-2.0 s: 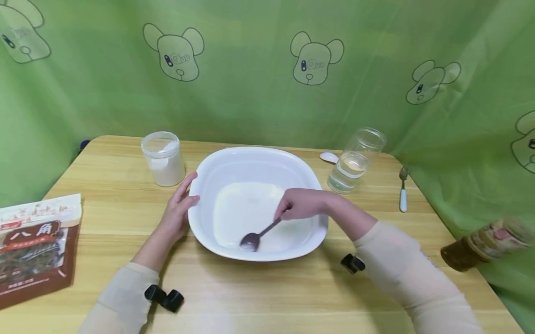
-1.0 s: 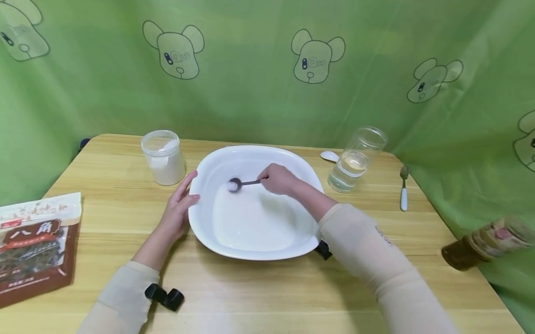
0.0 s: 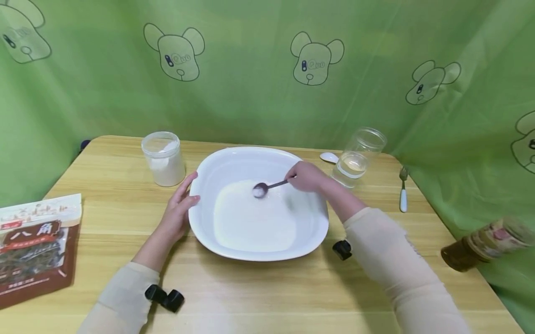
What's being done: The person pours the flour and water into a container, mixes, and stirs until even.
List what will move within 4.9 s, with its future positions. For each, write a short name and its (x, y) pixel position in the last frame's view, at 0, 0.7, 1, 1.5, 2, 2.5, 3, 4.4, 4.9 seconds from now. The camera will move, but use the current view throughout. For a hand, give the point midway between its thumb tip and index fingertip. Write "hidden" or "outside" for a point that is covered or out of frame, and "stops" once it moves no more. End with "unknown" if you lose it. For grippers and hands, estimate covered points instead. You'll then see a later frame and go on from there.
dark brown long-handled spoon: (272, 186) (278, 229) (290, 194) (242, 199) (287, 195) (243, 197) (291, 225) (294, 223) (279, 181)
right hand: (300, 182) (306, 213) (316, 187) (273, 196) (315, 189) (276, 196) (319, 210) (321, 206) (307, 180)

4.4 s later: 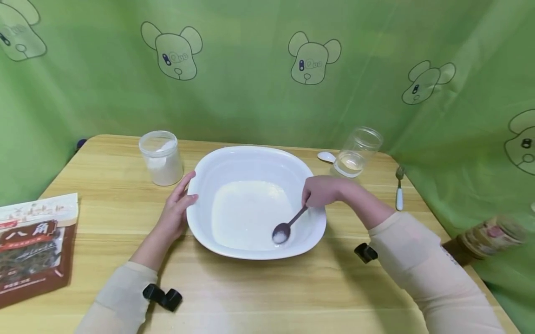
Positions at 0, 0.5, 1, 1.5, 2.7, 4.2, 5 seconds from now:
dark brown long-handled spoon: (292, 222) (277, 180) (235, 213) (290, 216) (277, 224) (243, 221) (251, 185)
right hand: (318, 205) (305, 179) (269, 206) (317, 200) (306, 209) (278, 211) (280, 184)

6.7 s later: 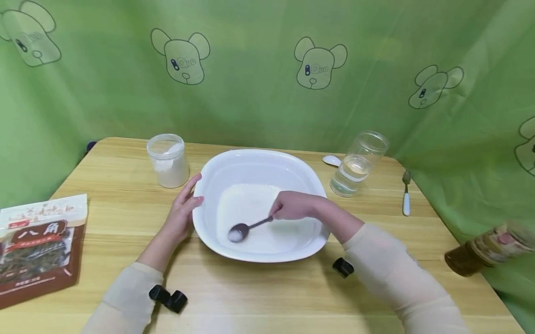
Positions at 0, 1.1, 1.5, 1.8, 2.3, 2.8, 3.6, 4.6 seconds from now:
dark brown long-handled spoon: (252, 225) (252, 235) (295, 207) (268, 189) (270, 216) (264, 188) (290, 197) (282, 227)
right hand: (287, 216) (287, 222) (323, 198) (298, 189) (301, 206) (292, 189) (317, 190) (309, 211)

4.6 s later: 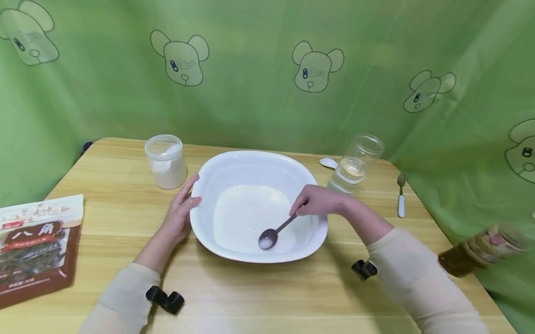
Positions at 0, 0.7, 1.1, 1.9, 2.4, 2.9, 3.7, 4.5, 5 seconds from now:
dark brown long-handled spoon: (279, 228) (247, 216) (283, 204) (253, 233) (285, 191) (238, 220) (292, 186) (243, 226) (287, 195)
right hand: (306, 212) (279, 206) (307, 194) (283, 217) (308, 186) (270, 211) (310, 178) (274, 213) (310, 189)

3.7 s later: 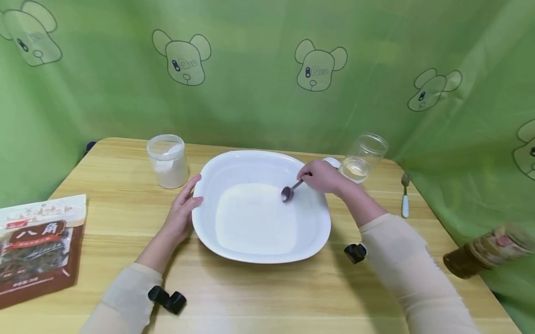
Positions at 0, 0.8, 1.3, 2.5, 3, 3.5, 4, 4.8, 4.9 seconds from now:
dark brown long-handled spoon: (294, 186) (245, 226) (289, 195) (277, 187) (251, 226) (277, 188) (255, 199) (255, 231) (243, 225)
right hand: (313, 179) (276, 213) (313, 189) (298, 184) (281, 212) (298, 185) (283, 195) (283, 214) (273, 211)

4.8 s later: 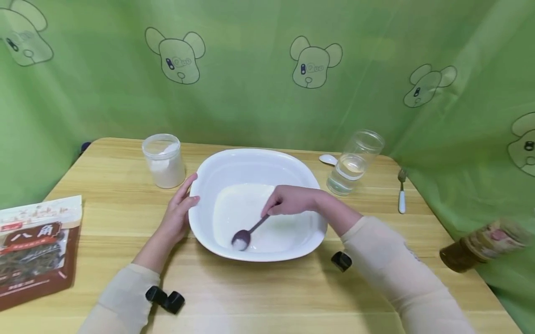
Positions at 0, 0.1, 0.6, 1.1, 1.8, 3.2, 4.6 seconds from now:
dark brown long-handled spoon: (252, 229) (240, 224) (274, 185) (273, 224) (279, 194) (288, 207) (260, 192)
right hand: (280, 213) (270, 209) (298, 184) (298, 207) (304, 188) (311, 194) (288, 188)

